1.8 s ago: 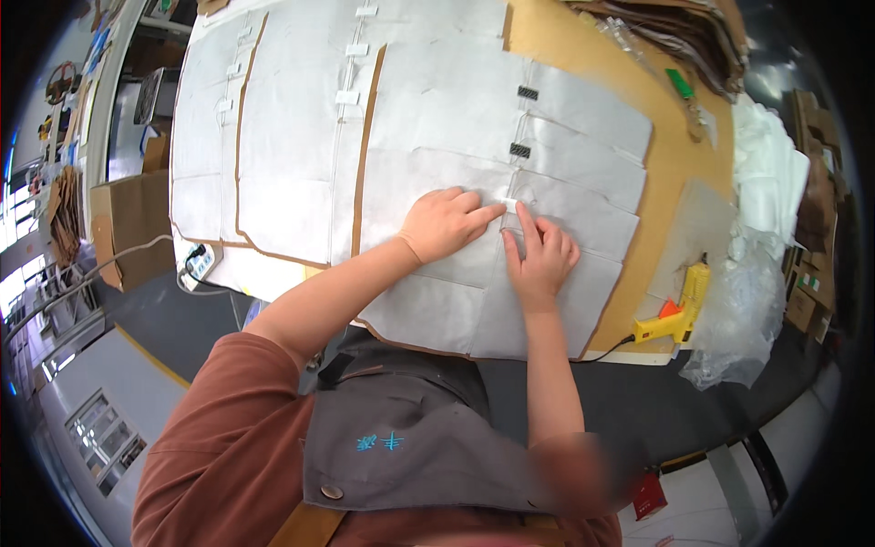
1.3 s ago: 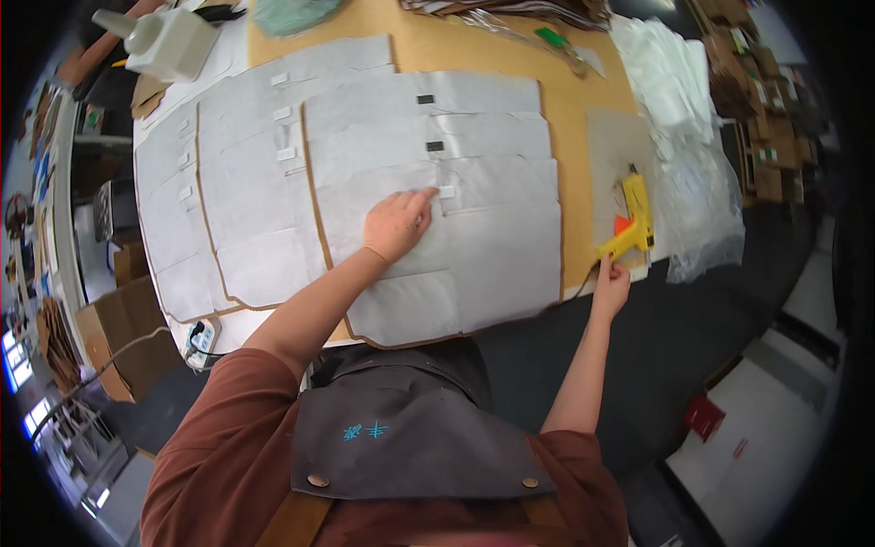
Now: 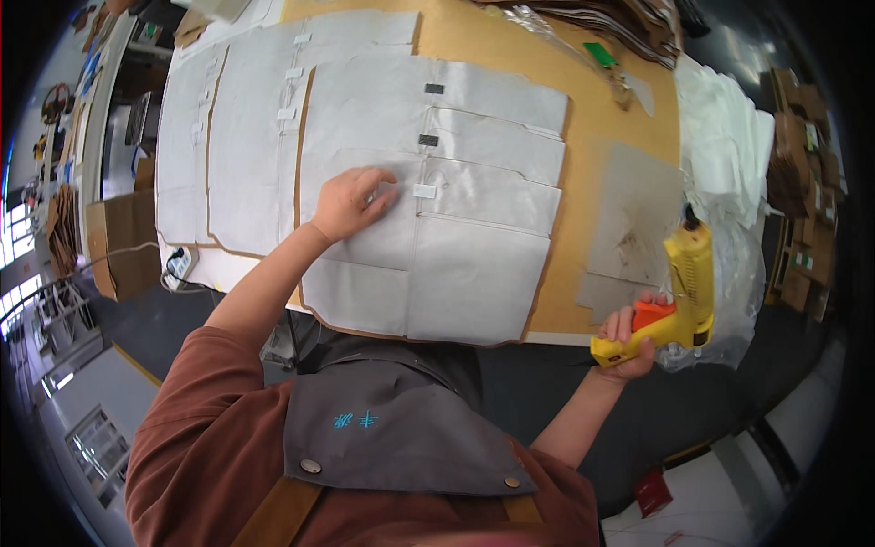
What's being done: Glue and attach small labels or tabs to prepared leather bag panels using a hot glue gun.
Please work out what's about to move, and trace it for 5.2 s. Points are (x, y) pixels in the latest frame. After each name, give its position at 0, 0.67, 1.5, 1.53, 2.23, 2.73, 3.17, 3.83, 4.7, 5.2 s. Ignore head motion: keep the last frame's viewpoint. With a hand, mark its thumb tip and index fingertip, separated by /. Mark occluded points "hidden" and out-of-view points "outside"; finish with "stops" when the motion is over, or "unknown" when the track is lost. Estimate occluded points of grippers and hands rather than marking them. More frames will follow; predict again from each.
yellow hot glue gun: (685, 304) (504, 201) (492, 199) stops
left hand: (390, 193)/(389, 180) (366, 166)/(372, 147) stops
right hand: (647, 354)/(661, 298) (495, 234)/(496, 216) (481, 237)/(500, 206) (480, 238)/(500, 206) (481, 237)/(496, 211) (479, 234)/(488, 214) (480, 230)/(489, 209) (490, 231)/(492, 217) stops

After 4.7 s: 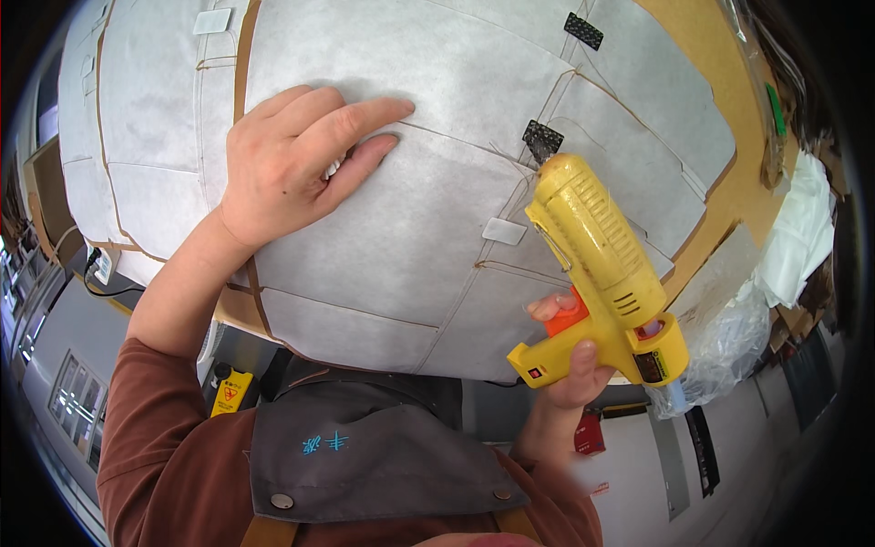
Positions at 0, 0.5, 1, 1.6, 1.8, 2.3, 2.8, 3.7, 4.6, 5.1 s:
right hand: (582, 346)/(576, 292) (594, 346)/(584, 290) (600, 343)/(586, 291) (597, 349)/(581, 299) (600, 346)/(585, 290) (584, 345)/(578, 289) (594, 337)/(589, 278) (601, 349)/(586, 294) (585, 348)/(579, 289) (598, 345)/(580, 296)

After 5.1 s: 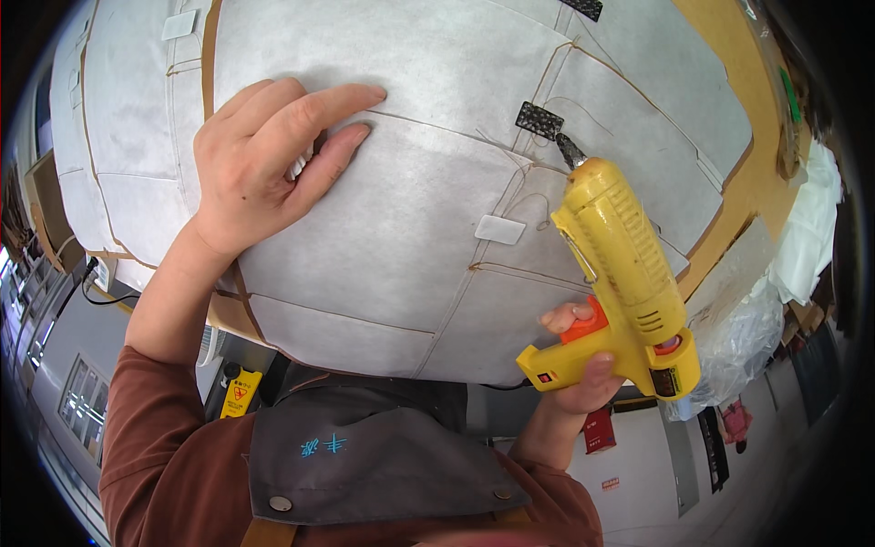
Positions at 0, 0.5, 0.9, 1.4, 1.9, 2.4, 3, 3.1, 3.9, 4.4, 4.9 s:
yellow hot glue gun: (625, 289) (630, 281) (629, 278) (699, 351) (693, 326) (692, 336) stops
bunch of small white tabs: (297, 167) (297, 167) (306, 159) (290, 130) (351, 331) (460, 402) (470, 400) (468, 394) (468, 358) (462, 342) (429, 370)
small white rectangular tab: hidden hidden hidden hidden hidden hidden (499, 399) (501, 394) (517, 368) (520, 364) (475, 375)
left hand: (340, 127)/(367, 96) (340, 128)/(365, 97) (343, 120)/(375, 89) (314, 136)/(349, 75) (389, 334)/(397, 265) (483, 411)/(499, 364) (501, 412)/(513, 372) (502, 406)/(507, 376) (505, 371)/(511, 352) (508, 358)/(502, 355) (456, 385)/(456, 363)
right hand: (609, 354)/(589, 299) (610, 350)/(600, 285) (611, 345)/(603, 284) (696, 370)/(694, 341) (685, 341)/(667, 329) (506, 398)/(514, 385) (511, 404)/(509, 394) (514, 396)/(512, 389) (527, 377)/(537, 370) (532, 375)/(547, 369) (487, 387)/(488, 375)

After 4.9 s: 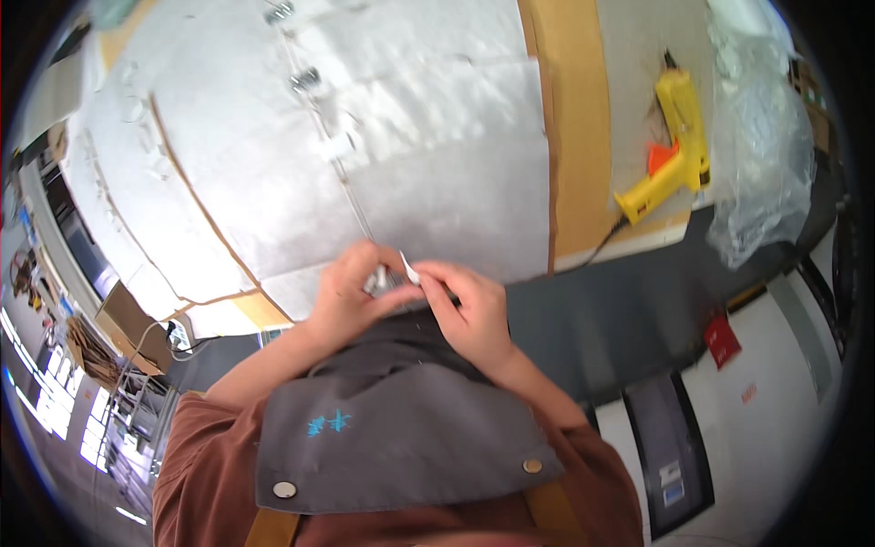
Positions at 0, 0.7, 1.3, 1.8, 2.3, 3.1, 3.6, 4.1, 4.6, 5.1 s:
bunch of small white tabs: (377, 280) (378, 288) (385, 317) (384, 353) (366, 318) (275, 147) (279, 152) hidden hidden hidden
small white rectangular tab: (410, 269) (411, 274) (422, 309) (419, 352) (444, 306) (306, 81) (311, 81) (303, 84) stops
left hand: (415, 290)/(398, 267) (411, 282)/(404, 277) (414, 314)/(404, 311) (406, 351)/(403, 347) (378, 308)/(379, 311) (287, 119)/(279, 110) (290, 119)/(285, 102) (301, 128)/(305, 90) stops
right hand: (429, 278)/(425, 267) (434, 273)/(429, 262) (440, 320)/(428, 307) (424, 353)/(418, 343) (459, 297)/(455, 291) (337, 74)/(352, 75) (345, 71)/(355, 71) (344, 78)/(355, 77) (359, 123)/(331, 93) (355, 114)/(331, 83)

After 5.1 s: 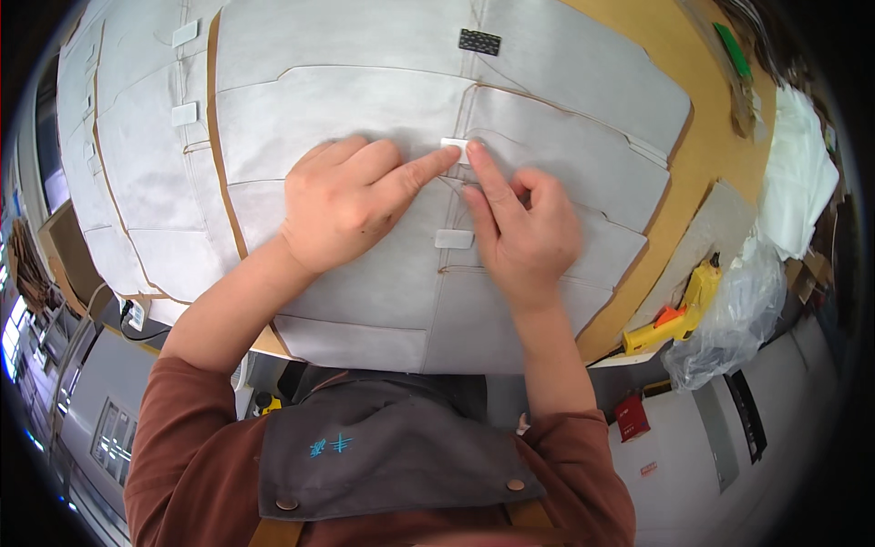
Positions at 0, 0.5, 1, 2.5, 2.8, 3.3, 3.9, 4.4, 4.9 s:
yellow hot glue gun: (690, 308) (690, 308) (690, 308) (713, 404) (734, 374) (649, 205) (607, 185) (610, 183) (617, 190)
bunch of small white tabs: hidden hidden (382, 203) hidden (319, 142) (344, 126) (344, 137) stops
left hand: (403, 173)/(452, 150) (401, 173)/(447, 155) (400, 167)/(446, 147) (322, 94)/(352, 73) (376, 124)/(383, 114) (369, 89)/(375, 78) (377, 104)/(391, 53) unknown
right hand: (471, 192)/(474, 153) (464, 195)/(465, 159) (466, 191)/(468, 153) (660, 405)/(687, 369) (672, 411)/(714, 347) (614, 304)/(601, 215) (594, 261)/(585, 203) (595, 255)/(586, 200) (597, 262)/(600, 201)

